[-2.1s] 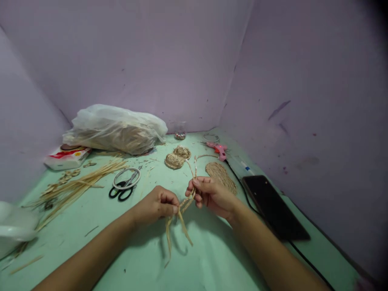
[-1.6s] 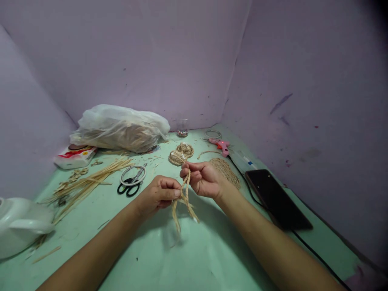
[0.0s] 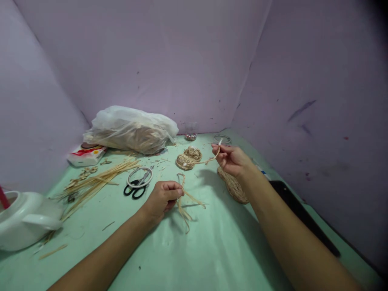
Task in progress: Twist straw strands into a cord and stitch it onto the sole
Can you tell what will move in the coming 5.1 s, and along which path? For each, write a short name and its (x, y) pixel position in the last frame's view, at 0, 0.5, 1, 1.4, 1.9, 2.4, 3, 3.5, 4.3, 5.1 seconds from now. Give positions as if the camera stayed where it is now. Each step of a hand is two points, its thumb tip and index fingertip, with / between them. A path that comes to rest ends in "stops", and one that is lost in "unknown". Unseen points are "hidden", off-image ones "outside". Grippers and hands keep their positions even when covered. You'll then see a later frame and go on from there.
partly twisted straw cord with loose ends: (182, 192) (183, 200) (187, 202) (186, 205) (187, 204) (191, 197) (186, 204) (187, 202) (183, 200) (197, 214)
twisted straw cord piece: (215, 157) (206, 168) stops
left hand: (185, 191)/(181, 195) (187, 201)/(182, 206) (191, 205)/(189, 211) (187, 208)/(184, 211) (186, 204)/(183, 207) (192, 219)/(193, 222) (186, 208)/(187, 212) (186, 206)/(187, 212) (183, 201)/(180, 203) (194, 220)/(191, 226)
right hand: (217, 150)/(218, 148) (219, 172)/(224, 156) (186, 203)/(185, 208) (186, 206)/(189, 208) (187, 203)/(190, 204) (190, 199)/(193, 200) (186, 203)/(189, 205) (188, 205)/(188, 207) (190, 212)/(183, 216) (199, 185)/(200, 190)

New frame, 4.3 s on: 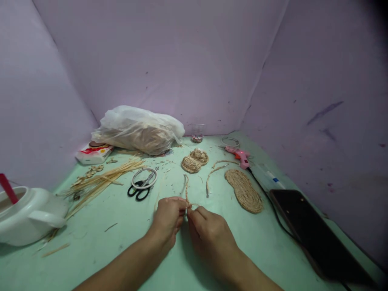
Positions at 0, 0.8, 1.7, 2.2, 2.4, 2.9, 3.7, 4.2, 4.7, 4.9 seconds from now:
partly twisted straw cord with loose ends: (188, 204) (204, 220) (192, 209) (192, 208) (191, 207) (195, 202) (192, 209) stops
left hand: (188, 205)/(185, 207) (200, 226)/(197, 234) (197, 212)/(192, 216) (191, 212)/(190, 215) (190, 210)/(189, 214) (193, 223)/(194, 221) (192, 211)/(193, 216) (195, 210)/(192, 216) (191, 208)/(191, 212) (189, 206)/(189, 208)
right hand: (195, 217)/(187, 221) (206, 189)/(207, 195) (192, 211)/(193, 217) (192, 208)/(195, 215) (192, 208)/(196, 213) (195, 204)/(197, 207) (191, 207)/(196, 214) (192, 208)/(194, 211) (195, 208)/(195, 212) (193, 212)/(190, 215)

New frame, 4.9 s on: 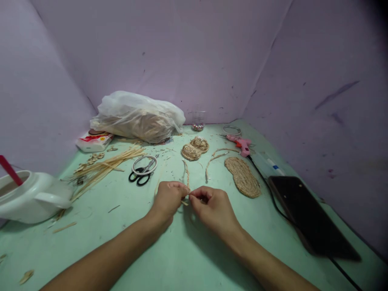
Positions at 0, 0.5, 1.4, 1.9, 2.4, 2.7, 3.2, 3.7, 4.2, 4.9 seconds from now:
left hand: (188, 192)/(188, 194) (188, 188)/(186, 192) (193, 192)/(189, 196) (194, 192)/(191, 196) (192, 194)/(190, 199) (191, 194)/(191, 201) (190, 201)/(191, 204) (189, 189)/(191, 189) (189, 199)/(188, 201) (189, 197)/(190, 200)
right hand: (192, 197)/(188, 200) (198, 183)/(196, 191) (192, 192)/(196, 194) (194, 193)/(197, 193) (190, 194)/(198, 197) (192, 196)/(197, 199) (195, 194)/(197, 196) (195, 195)/(200, 195) (190, 194)/(194, 199) (195, 195)/(194, 201)

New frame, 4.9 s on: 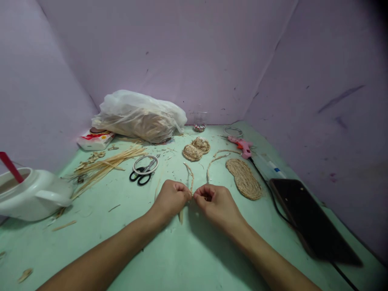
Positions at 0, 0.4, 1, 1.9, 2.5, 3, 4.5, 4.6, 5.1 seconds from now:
partly twisted straw cord with loose ends: (192, 194) (189, 192) (198, 199) (194, 193) (193, 197) (194, 194) (194, 190) stops
single flat straw strand: hidden hidden hidden hidden hidden hidden (164, 161) (171, 162) (182, 170)
left hand: (190, 198)/(191, 200) (188, 194)/(183, 195) (196, 206)/(195, 210) (198, 197)/(195, 204) (190, 201)/(189, 205) (185, 196)/(187, 198) (162, 164)/(163, 168) (168, 165)/(168, 170) (185, 169)/(183, 169)
right hand: (196, 196)/(195, 202) (193, 201)/(189, 206) (206, 176)/(202, 182) (198, 189)/(196, 198) (193, 201)/(196, 204) (195, 196)/(197, 199) stops

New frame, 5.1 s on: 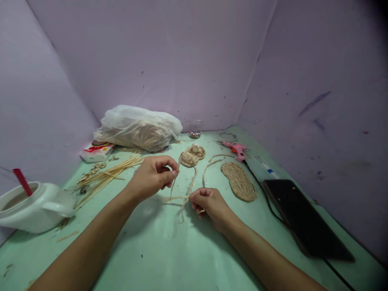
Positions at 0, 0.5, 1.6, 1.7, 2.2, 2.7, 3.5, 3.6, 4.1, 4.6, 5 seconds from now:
single flat straw strand: (175, 176) (170, 181) (182, 206) (182, 207) (187, 208) (187, 203) (189, 202) (187, 203) hidden hidden hidden
left hand: (178, 176)/(177, 176) (173, 173)/(181, 174) (185, 198)/(193, 180) (186, 198)/(193, 181) (188, 197)/(190, 184) (186, 193)/(184, 197) (189, 186)/(190, 183) (188, 188)/(190, 183) (192, 198)/(190, 200) stops
right hand: (190, 198)/(192, 201) (190, 198)/(192, 201) (188, 197)/(189, 201) (188, 198)/(189, 202) (191, 193)/(194, 198) (192, 191)/(194, 197) (194, 190)/(195, 196) (193, 190)/(195, 198) (191, 192)/(191, 198) stops

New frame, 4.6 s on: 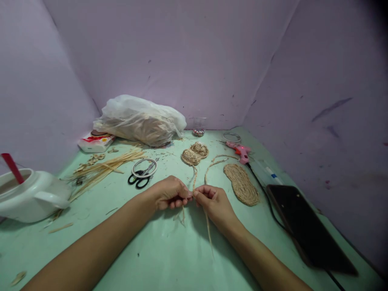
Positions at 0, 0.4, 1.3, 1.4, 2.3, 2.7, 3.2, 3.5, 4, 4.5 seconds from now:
partly twisted straw cord with loose ends: (193, 192) (193, 192) (192, 191) (192, 191) (194, 189) (197, 193) (196, 192) (198, 189) (203, 186) (198, 189)
left hand: (191, 198)/(190, 200) (192, 199)/(192, 201) (191, 190)/(189, 191) (191, 189)/(189, 191) (192, 194)/(193, 194) (195, 198)/(197, 200) (194, 196)/(196, 198) (194, 194)/(194, 198) (203, 199)/(202, 204) (197, 198)/(196, 201)
right hand: (193, 193)/(193, 199) (194, 194)/(194, 199) (199, 199)/(193, 201) (197, 199)/(193, 203) (201, 188)/(197, 194) (196, 195)/(197, 201) (197, 193)/(200, 195) (198, 191)/(199, 194) (200, 187)/(203, 190) (194, 191)/(198, 193)

